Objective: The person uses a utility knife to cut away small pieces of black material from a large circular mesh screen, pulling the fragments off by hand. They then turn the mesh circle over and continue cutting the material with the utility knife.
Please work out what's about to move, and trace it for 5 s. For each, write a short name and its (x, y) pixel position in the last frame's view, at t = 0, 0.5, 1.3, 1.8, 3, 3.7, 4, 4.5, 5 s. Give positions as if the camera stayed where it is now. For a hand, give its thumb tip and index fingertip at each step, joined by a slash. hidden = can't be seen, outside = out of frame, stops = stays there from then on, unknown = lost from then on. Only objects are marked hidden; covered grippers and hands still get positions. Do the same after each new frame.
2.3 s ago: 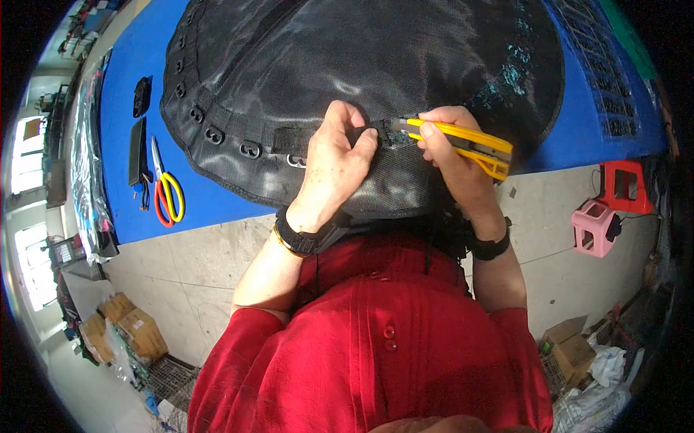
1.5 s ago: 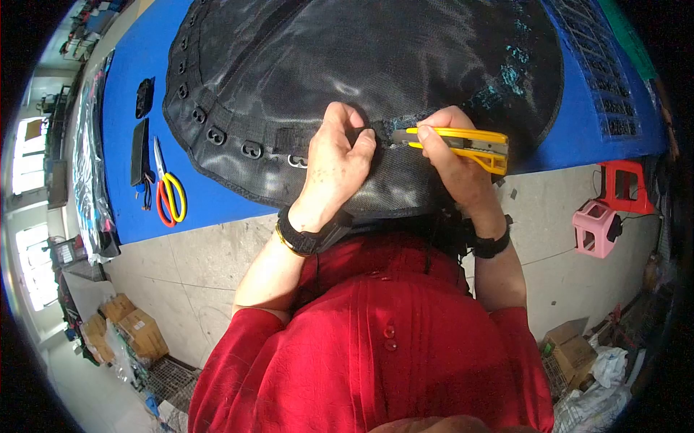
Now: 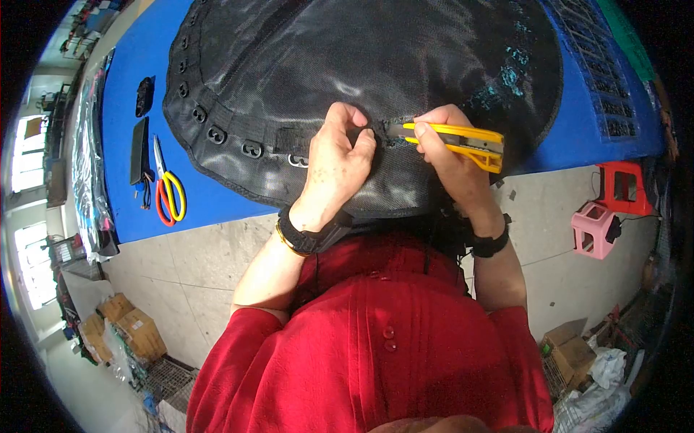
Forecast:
right hand: (421, 129)/(422, 131) (423, 130)/(428, 135) (423, 125)/(425, 116) (416, 125)/(417, 115) (423, 126)/(426, 133) (418, 122)/(419, 113) (416, 122)/(417, 114) (422, 127)/(424, 128) (422, 127)/(424, 128)

